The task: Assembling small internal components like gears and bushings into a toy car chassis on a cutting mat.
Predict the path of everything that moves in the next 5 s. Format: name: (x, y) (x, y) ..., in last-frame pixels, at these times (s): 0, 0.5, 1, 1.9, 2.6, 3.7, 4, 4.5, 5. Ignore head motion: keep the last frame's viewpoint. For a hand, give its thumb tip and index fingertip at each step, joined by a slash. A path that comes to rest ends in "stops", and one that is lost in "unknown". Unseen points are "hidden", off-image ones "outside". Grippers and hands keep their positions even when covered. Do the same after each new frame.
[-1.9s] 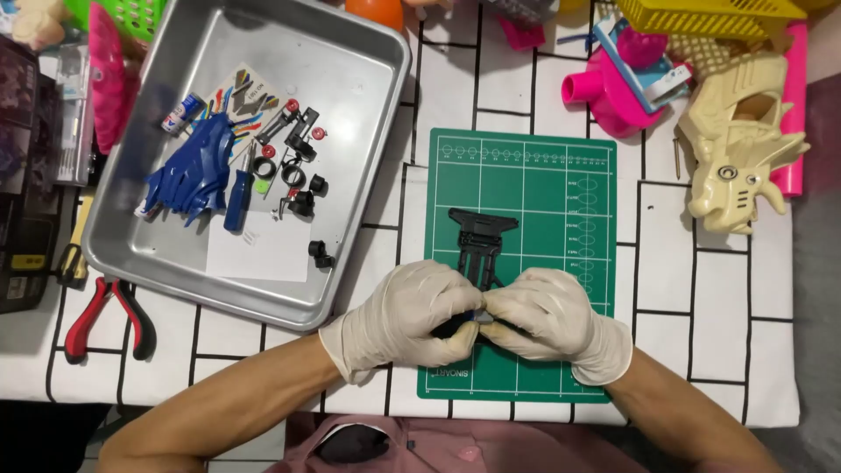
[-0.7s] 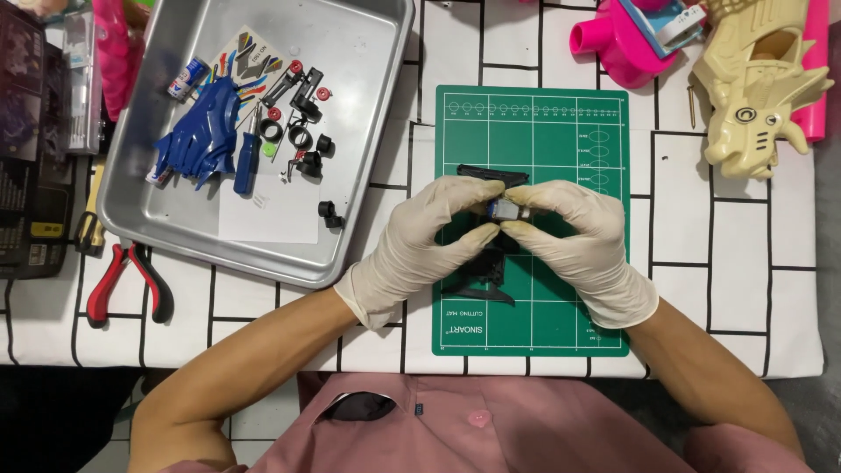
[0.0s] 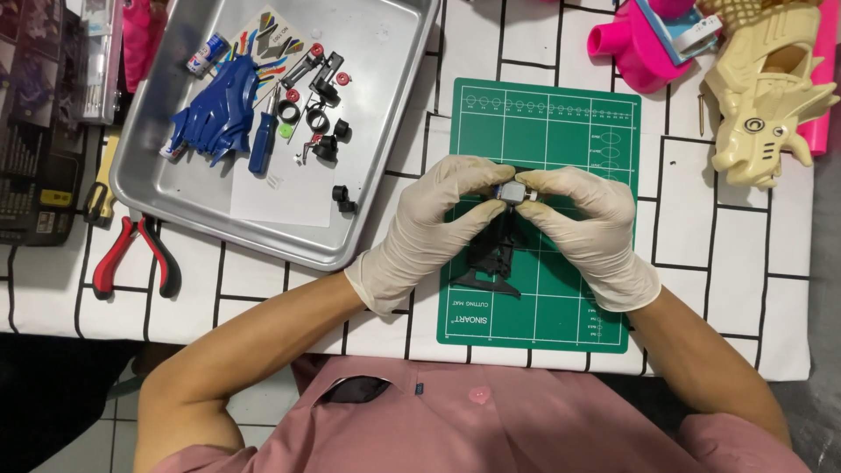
small silver electric motor: (511, 192) (517, 202) (423, 155) (423, 211) (435, 217) stops
left hand: (506, 197)/(503, 166) (509, 209)/(513, 182) (426, 164)/(428, 138) (404, 203)/(445, 208) (403, 189)/(445, 179) (292, 144)/(282, 131) (279, 135)/(264, 126) (260, 154)/(262, 140) (442, 185)/(424, 195)
right hand: (513, 203)/(527, 184) (511, 211)/(530, 194) (546, 196)/(553, 186) (537, 196)/(537, 187) (537, 195)/(534, 190) (546, 186)/(550, 177) (546, 186)/(547, 177) (544, 187)/(545, 180) (528, 204)/(537, 188)

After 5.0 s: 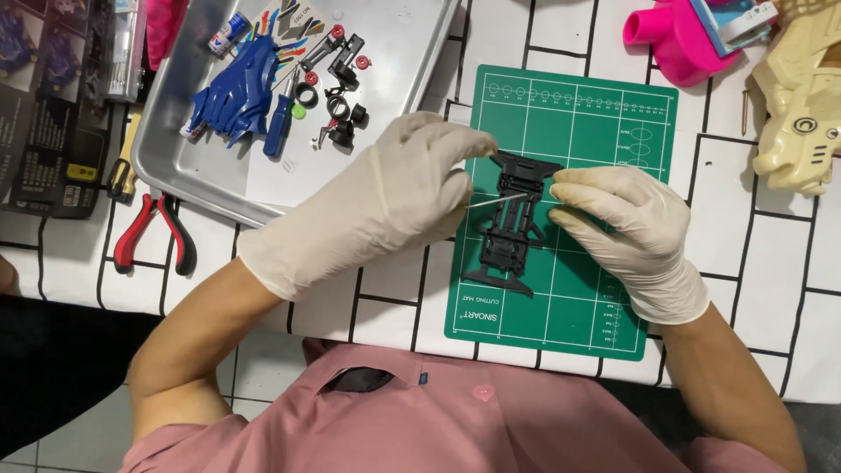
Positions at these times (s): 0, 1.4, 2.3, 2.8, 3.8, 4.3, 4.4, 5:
thin metal axle: (498, 200) hidden (552, 171) (551, 189) (535, 192) hidden hidden hidden
black plastic wheel hub: hidden hidden hidden (536, 184) (526, 188) (531, 193) (531, 192) (537, 202)
left hand: (457, 178)/(437, 189) (352, 134)/(349, 118) (520, 214)/(526, 178) (532, 194)/(539, 163) (528, 197)/(533, 167) (531, 201)/(535, 171) (532, 200)/(535, 171) (532, 204)/(538, 180)
right hand: (546, 203)/(556, 187) (595, 177)/(578, 181) (586, 173)/(567, 171) (568, 187)/(561, 187) (559, 197)/(548, 192) (554, 199)/(547, 191) (554, 199)/(546, 192) (551, 207)/(540, 201)

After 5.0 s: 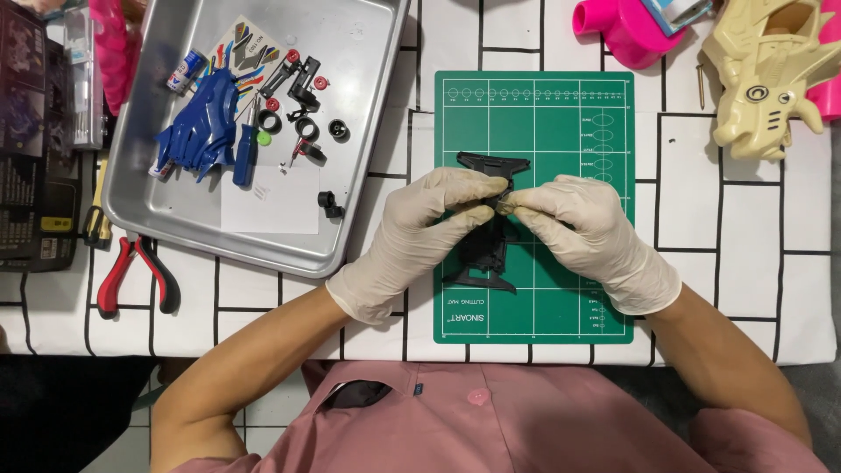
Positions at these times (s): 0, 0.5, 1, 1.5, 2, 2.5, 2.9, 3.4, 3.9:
left hand: (495, 205)/(498, 181) (493, 207)/(495, 184) (497, 213)/(499, 192) (495, 214)/(497, 193) (499, 219)/(497, 196) (495, 214)/(501, 192) (497, 223)/(495, 196) (491, 214)/(498, 191) (490, 211)/(488, 188)
right hand: (517, 204)/(506, 200) (521, 209)/(512, 204) (518, 214)/(508, 209) (516, 217)/(506, 214) (521, 218)/(506, 210) (517, 222)/(510, 213) (515, 217)/(506, 214) stops

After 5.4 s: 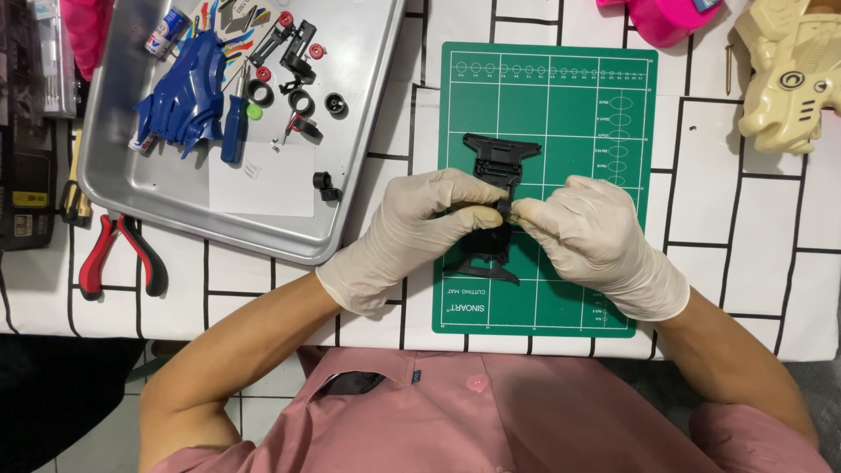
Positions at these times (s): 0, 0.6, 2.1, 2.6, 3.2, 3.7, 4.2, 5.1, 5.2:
left hand: (500, 214)/(499, 193) (512, 215)/(511, 194) (507, 216)/(504, 187) (510, 221)/(507, 194) (512, 215)/(514, 192) (515, 226)/(519, 203) (506, 209)/(508, 188) stops
right hand: (524, 210)/(517, 211) (521, 213)/(513, 212) (522, 218)/(513, 205) (529, 218)/(514, 205) (524, 216)/(515, 219) (520, 227)/(521, 239) (525, 217)/(515, 224) (526, 223)/(515, 216) (529, 215)/(514, 212)

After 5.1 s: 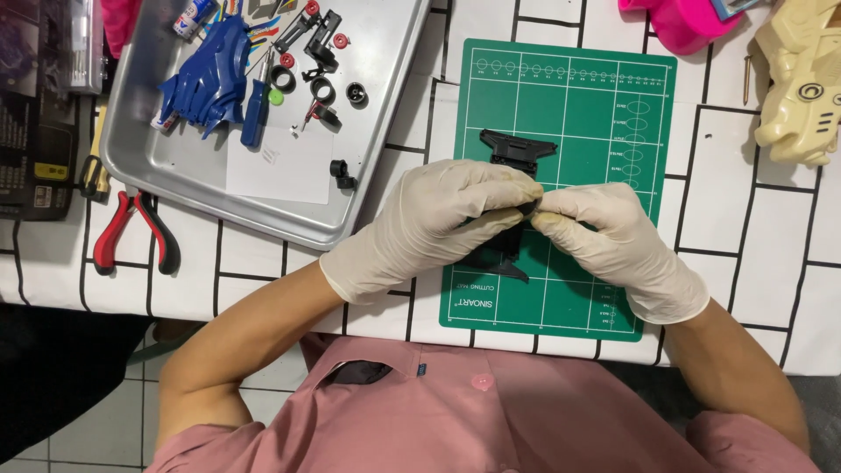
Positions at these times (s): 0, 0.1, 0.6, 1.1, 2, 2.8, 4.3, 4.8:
black plastic wheel hub: (528, 208) (529, 202) (529, 198) (531, 196) (537, 188) (533, 207) (530, 218) (528, 219)
black rubber tire: (327, 117) (327, 117) (327, 113) (326, 108) (508, 187) (528, 208) (526, 219) (524, 219)
left hand: (520, 205)/(535, 189) (524, 202)/(534, 183) (337, 118)/(328, 94) (331, 121)/(328, 94) (509, 196)/(512, 171) (523, 226)/(530, 192) (525, 228)/(534, 208) (524, 229)/(529, 206)
right hand: (541, 220)/(529, 212) (544, 212)/(529, 208) (540, 213)/(522, 208) (540, 210)/(527, 200) (543, 205)/(543, 190) (534, 213)/(538, 205) (547, 225)/(537, 225) (542, 222)/(532, 223)

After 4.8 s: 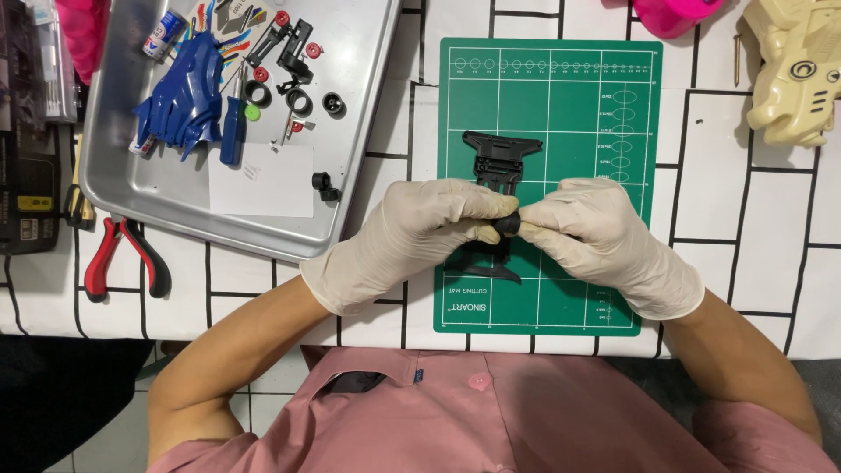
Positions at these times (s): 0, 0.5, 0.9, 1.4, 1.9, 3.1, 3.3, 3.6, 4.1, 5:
left hand: (507, 235)/(510, 212) (506, 235)/(508, 207) (506, 237)/(506, 205) (509, 235)/(510, 196) (509, 239)/(513, 204) (505, 227)/(506, 197) (506, 226)/(508, 195) (506, 224)/(509, 195) (508, 231)/(514, 202) (506, 233)/(510, 205)

